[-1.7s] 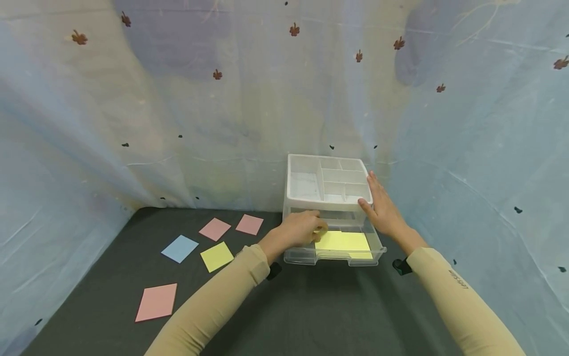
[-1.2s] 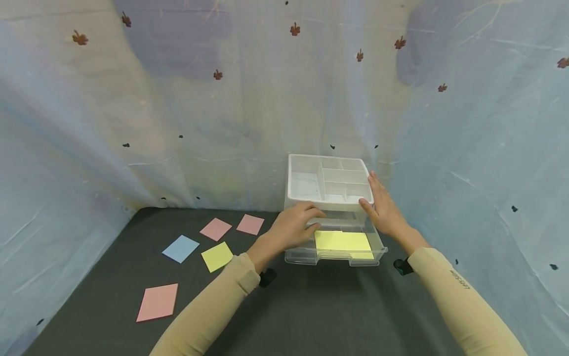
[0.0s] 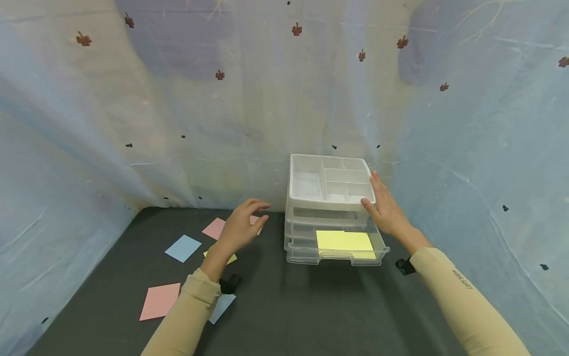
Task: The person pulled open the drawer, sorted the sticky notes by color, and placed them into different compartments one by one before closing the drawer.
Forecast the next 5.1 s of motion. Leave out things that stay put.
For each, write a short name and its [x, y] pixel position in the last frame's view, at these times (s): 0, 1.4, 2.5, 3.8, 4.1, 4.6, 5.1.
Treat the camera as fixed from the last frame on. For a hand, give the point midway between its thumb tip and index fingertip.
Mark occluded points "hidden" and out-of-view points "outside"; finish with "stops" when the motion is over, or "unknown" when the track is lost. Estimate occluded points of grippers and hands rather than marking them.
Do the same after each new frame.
yellow sticky note: [229, 258] [222, 256] [222, 256] [223, 254] [224, 254] [231, 245] [241, 234]
left hand: [266, 212] [213, 248] [213, 257] [210, 245] [212, 245] [217, 236] [228, 225]

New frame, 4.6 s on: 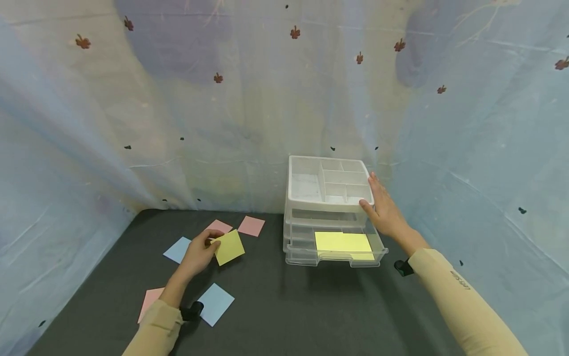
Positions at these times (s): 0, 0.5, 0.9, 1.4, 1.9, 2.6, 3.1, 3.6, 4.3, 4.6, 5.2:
yellow sticky note: [229, 247] [239, 236] [248, 228] [263, 219] [282, 216] [313, 224] [317, 237] [313, 243] stops
left hand: [216, 238] [226, 227] [237, 219] [251, 210] [270, 206] [305, 213] [312, 226] [309, 231] [308, 232] stops

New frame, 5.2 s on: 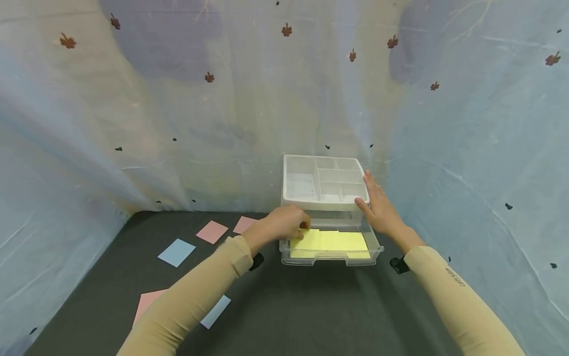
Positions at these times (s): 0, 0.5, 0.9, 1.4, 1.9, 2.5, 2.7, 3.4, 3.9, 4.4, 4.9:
left hand: [301, 235] [301, 237] [305, 229] [307, 223] [304, 229] [318, 252] [327, 259] [336, 270] [332, 262] [330, 257] [331, 253]

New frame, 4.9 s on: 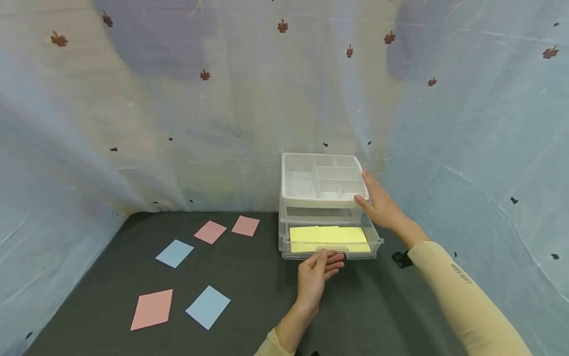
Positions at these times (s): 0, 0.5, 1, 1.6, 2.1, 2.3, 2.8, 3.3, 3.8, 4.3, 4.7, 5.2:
clear plastic drawer: [330, 242] [328, 235] [326, 227] [324, 219] [322, 215] stops
clear plastic drawer: hidden hidden hidden [333, 228] [333, 228] [333, 228] [333, 228] [333, 228] [333, 228] [322, 227] stops
left hand: [330, 252] [327, 242] [324, 233] [323, 224] [320, 219] [319, 217] [319, 215] [322, 221] [320, 237] [318, 234] stops

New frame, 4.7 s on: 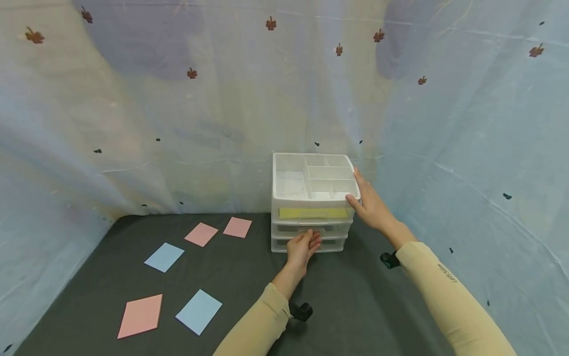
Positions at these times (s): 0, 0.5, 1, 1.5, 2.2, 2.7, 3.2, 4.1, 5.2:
clear plastic drawer: [311, 229] [312, 229] [312, 232] [314, 236] [315, 246] [318, 254] stops
left hand: [311, 232] [311, 232] [312, 235] [313, 241] [316, 256] [319, 267] [320, 271] [315, 277] [249, 278]

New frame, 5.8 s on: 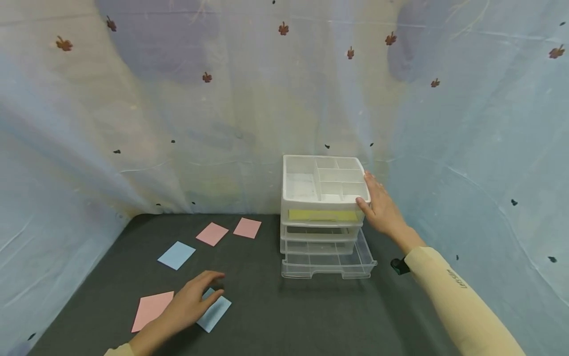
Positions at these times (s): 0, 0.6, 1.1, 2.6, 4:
blue sticky note: [212, 311] [213, 310] [212, 310] [211, 310] [236, 267]
left hand: [221, 285] [214, 299] [214, 304] [212, 297] [227, 255]

